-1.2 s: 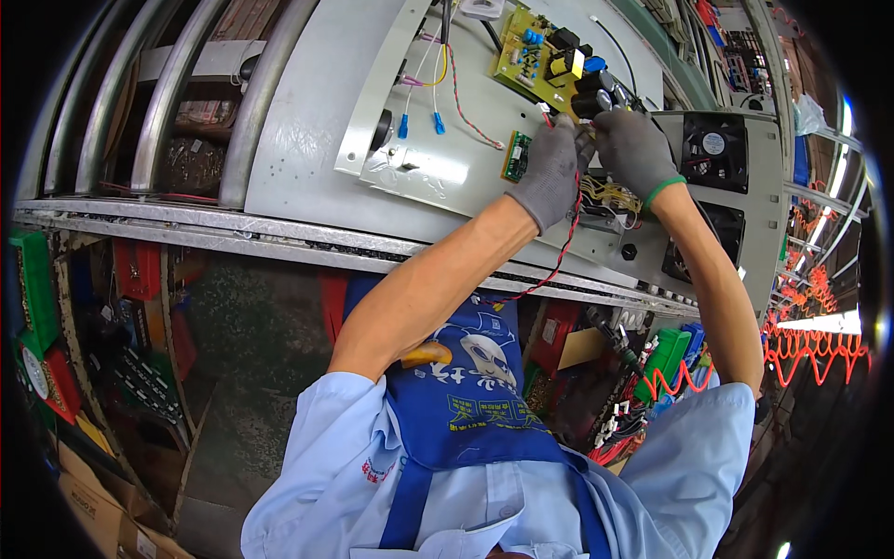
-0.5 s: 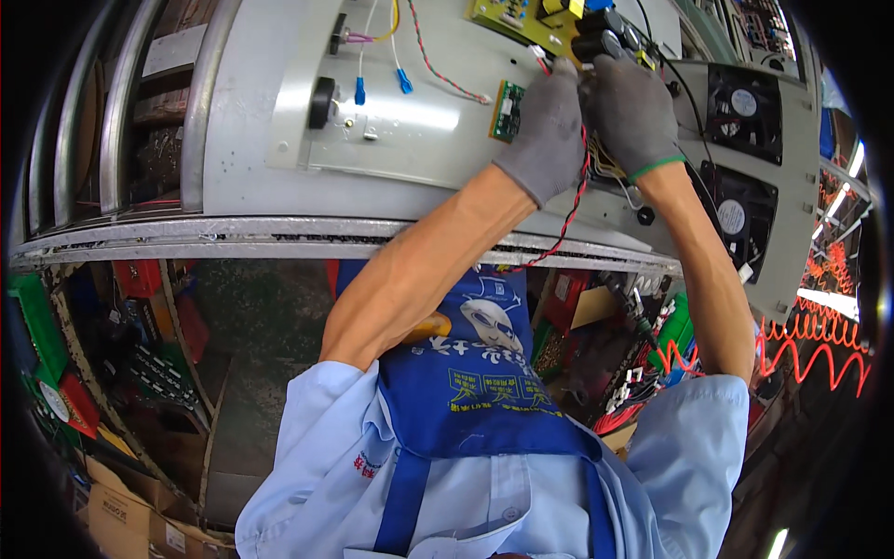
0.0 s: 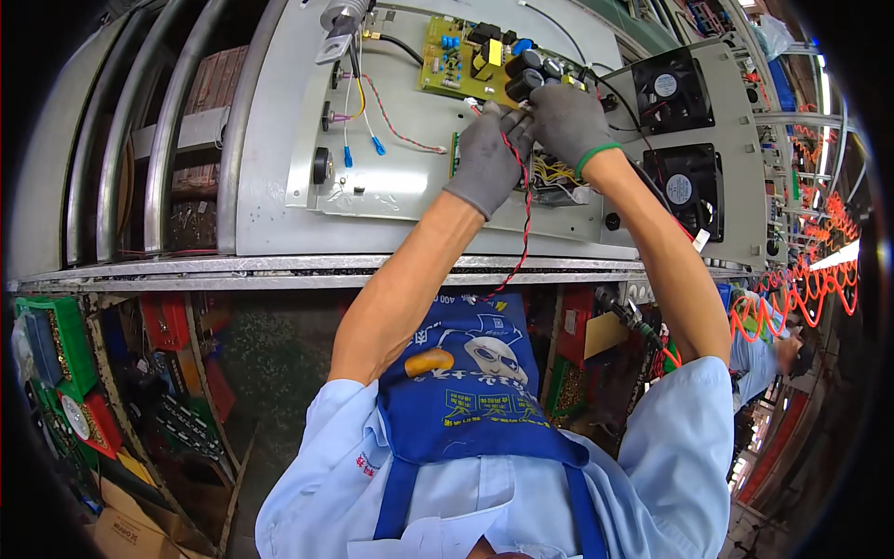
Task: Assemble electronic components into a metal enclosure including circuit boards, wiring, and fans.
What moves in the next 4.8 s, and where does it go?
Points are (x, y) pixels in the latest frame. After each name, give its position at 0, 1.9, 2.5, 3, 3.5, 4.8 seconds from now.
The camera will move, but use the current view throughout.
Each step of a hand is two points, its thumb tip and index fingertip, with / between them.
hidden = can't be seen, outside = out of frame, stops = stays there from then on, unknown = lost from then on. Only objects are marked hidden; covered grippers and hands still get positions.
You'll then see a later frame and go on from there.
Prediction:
red and black twisted wire: (528, 217) (567, 208) (547, 233) (541, 243) stops
black sleeved transformer cable: hidden hidden hidden (594, 171) (620, 200) (611, 139)
left hand: (486, 101)/(515, 103) (523, 131)/(512, 97) (530, 136)/(530, 126) (517, 138)/(524, 99) (520, 172)/(515, 139) (520, 182)/(529, 154)
right hand: (541, 117)/(544, 112) (504, 88)/(501, 81) (506, 103)/(502, 89) (589, 215)/(593, 200) (583, 210)/(583, 196) (632, 150)/(618, 146)

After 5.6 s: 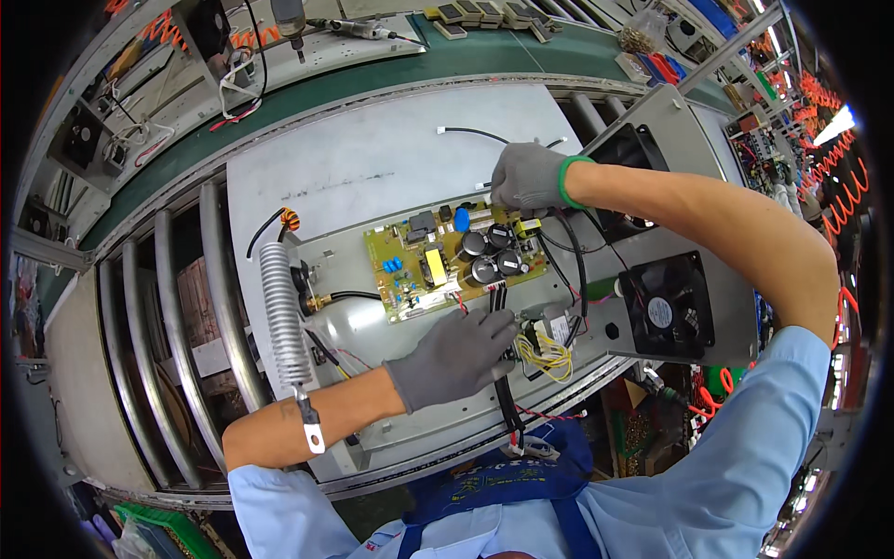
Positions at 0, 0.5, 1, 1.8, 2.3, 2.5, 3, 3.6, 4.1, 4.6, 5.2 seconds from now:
black sleeved transformer cable: (577, 259) (534, 288) (552, 273) (555, 266) (553, 263) stops
long black cable with white connector: (489, 136) (489, 136) (489, 136) (489, 136) (489, 136) (489, 136) (511, 158) (476, 158) (476, 158) (505, 195) (529, 225)
black fan lead with white connector: (553, 144) (553, 144) (553, 144) (553, 144) (553, 144) (553, 144) (553, 144) (542, 137) (536, 156) stops
right hand: (496, 204)/(503, 205) (431, 246)/(429, 235) (459, 216)/(473, 220) (472, 224)/(474, 218) (467, 230)/(482, 217) (460, 171)/(479, 165) (435, 111)/(439, 107) (517, 183)/(520, 172) (527, 149)/(513, 134) (425, 192)/(414, 187) (435, 231)/(443, 226)

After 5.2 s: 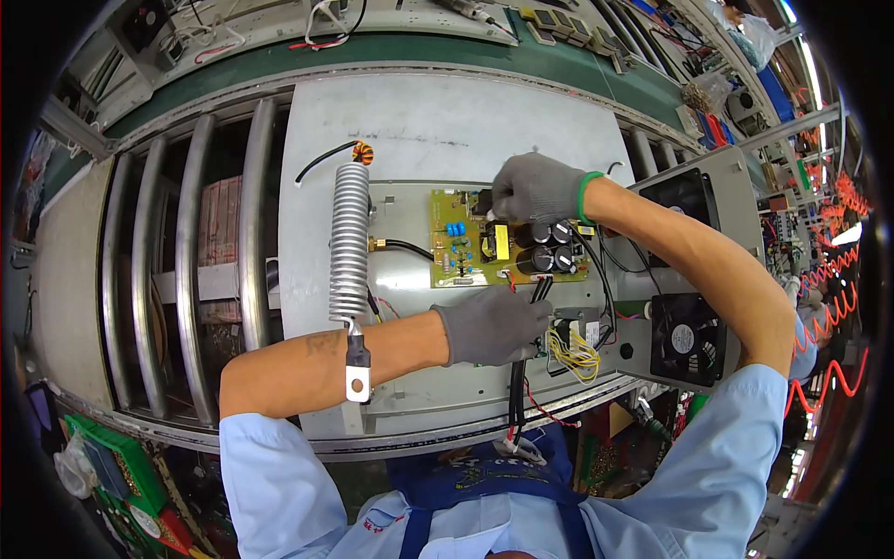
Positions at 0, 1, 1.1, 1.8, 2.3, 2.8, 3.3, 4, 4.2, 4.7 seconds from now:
long black cable with white connector: (594, 231) (589, 178) (599, 232) (572, 173) stops
left hand: (526, 353)/(529, 325) (523, 354)/(527, 327) (523, 355)/(527, 328) (520, 344)/(536, 315) (524, 319)/(541, 294) (558, 300)/(574, 286) (562, 257)/(564, 250) (600, 350)/(598, 344) (599, 447)/(596, 440) (574, 386)/(572, 374)
right hand: (501, 211)/(507, 210) (509, 213)/(519, 207) (509, 211)/(524, 196) (592, 250)/(595, 237) (605, 306)/(608, 292) (596, 290)/(603, 269) (596, 279)/(597, 269) (627, 400)/(627, 390) (671, 411)/(675, 395) (689, 282)/(717, 235)

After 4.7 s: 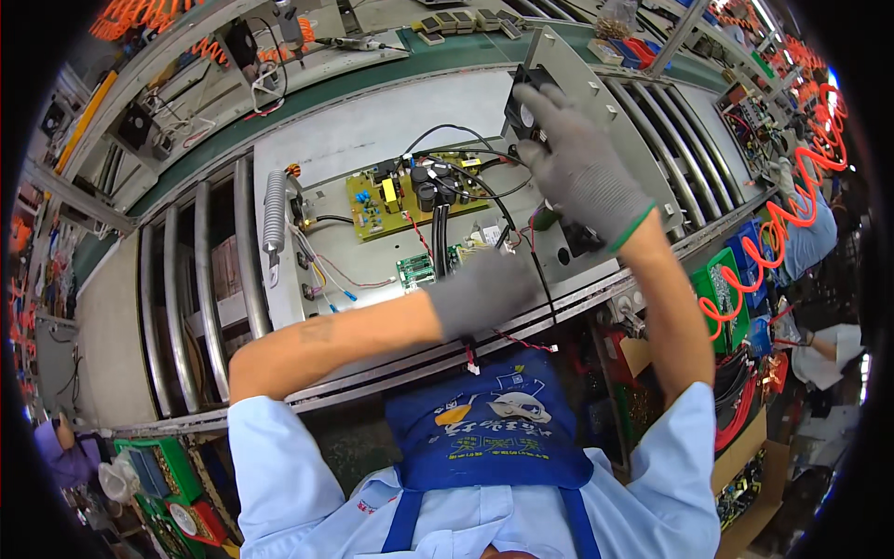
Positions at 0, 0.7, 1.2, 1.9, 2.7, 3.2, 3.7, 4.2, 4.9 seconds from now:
long black cable with white connector: (454, 127) (454, 127) (454, 127) (469, 126) (503, 174) (512, 199) stops
black fan lead with white connector: hidden hidden hidden (470, 136) (421, 90) (495, 159) (520, 187) stops
left hand: (514, 300)/(509, 289) (459, 163)/(456, 157) (437, 151)/(433, 146) (429, 140)/(421, 144) (455, 182)/(453, 178) (468, 215)/(469, 209) stops
right hand: (533, 144)/(527, 92) (521, 170)/(533, 162) (505, 177)/(507, 174) (511, 172)/(515, 168) (416, 88)/(426, 103) (503, 148)/(507, 144) (498, 161)/(498, 154) (505, 148)/(505, 151) (491, 153)/(503, 150)

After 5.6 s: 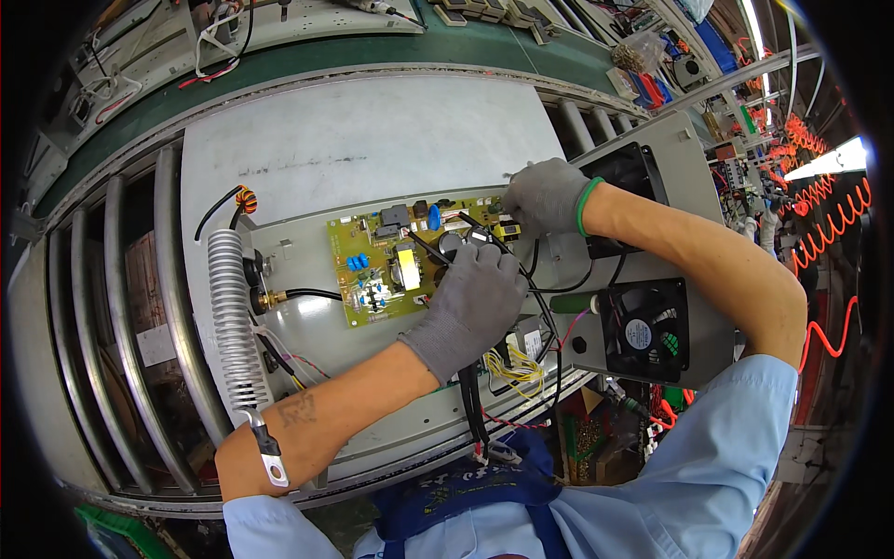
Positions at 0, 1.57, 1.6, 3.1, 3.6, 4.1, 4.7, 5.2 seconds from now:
long black cable with white connector: (545, 291) (545, 292) (545, 292) (526, 258) (529, 255) (528, 266) (456, 264) (457, 266)
black fan lead with white connector: (536, 249) (540, 248) (540, 249) (514, 179) (517, 175) (551, 243) (533, 244) (533, 247)
left hand: (498, 301)/(496, 290) (501, 301)/(500, 288) (501, 301)/(500, 288) (502, 233)/(500, 225) (505, 245)/(506, 234) (505, 261)/(518, 228) (518, 319)/(531, 300) (518, 328)/(534, 314)
right hand: (529, 217)/(523, 213) (519, 207)/(531, 207) (519, 208)/(530, 208) (552, 192)/(547, 181) (539, 179)/(537, 175) (518, 210)/(518, 208) (517, 201)/(523, 195) (515, 213)/(518, 202)

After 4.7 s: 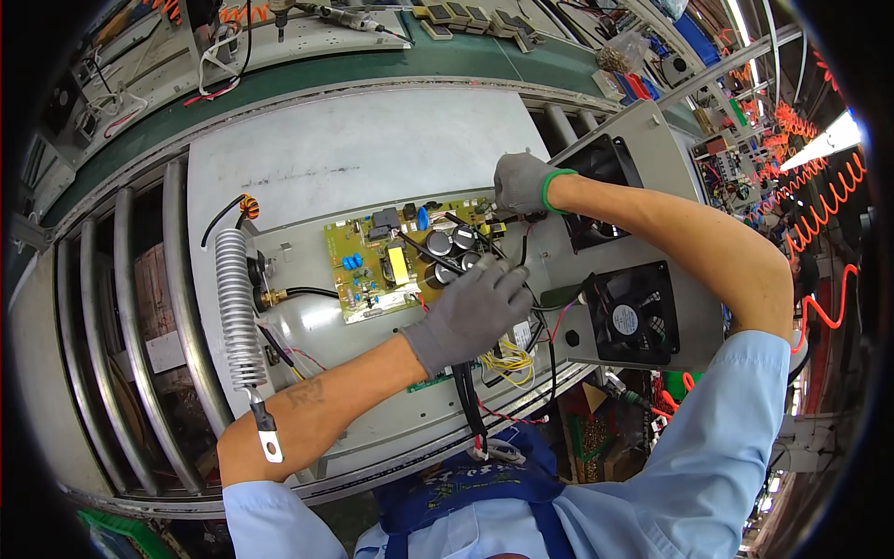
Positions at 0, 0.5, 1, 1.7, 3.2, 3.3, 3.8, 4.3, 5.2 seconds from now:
grey metal enclosure with circuit boards and fans: (458, 300) (458, 300) (458, 300) (458, 300) (524, 371) (525, 373) (485, 343) (459, 326) (407, 308)
long black cable with white connector: (447, 263) (448, 265) (452, 266) (451, 265) hidden hidden hidden hidden (479, 278)
black fan lead with white connector: (525, 245) (525, 247) (528, 250) (529, 249) (547, 211) stops
left hand: (509, 313)/(521, 294) (510, 322)/(525, 308) (509, 325)/(525, 307) (514, 322)/(525, 307) (520, 301)/(518, 296) (519, 302)/(515, 299) (516, 318)/(517, 283) (348, 426)/(323, 418) (285, 452)/(244, 446)
right hand: (506, 203)/(512, 197) (504, 213)/(507, 204) (506, 211)/(515, 206) (515, 214)/(512, 207) (658, 334)/(639, 316) (652, 332)/(634, 313) (616, 354)/(608, 331) (559, 349)/(580, 315) (537, 354)/(535, 341)

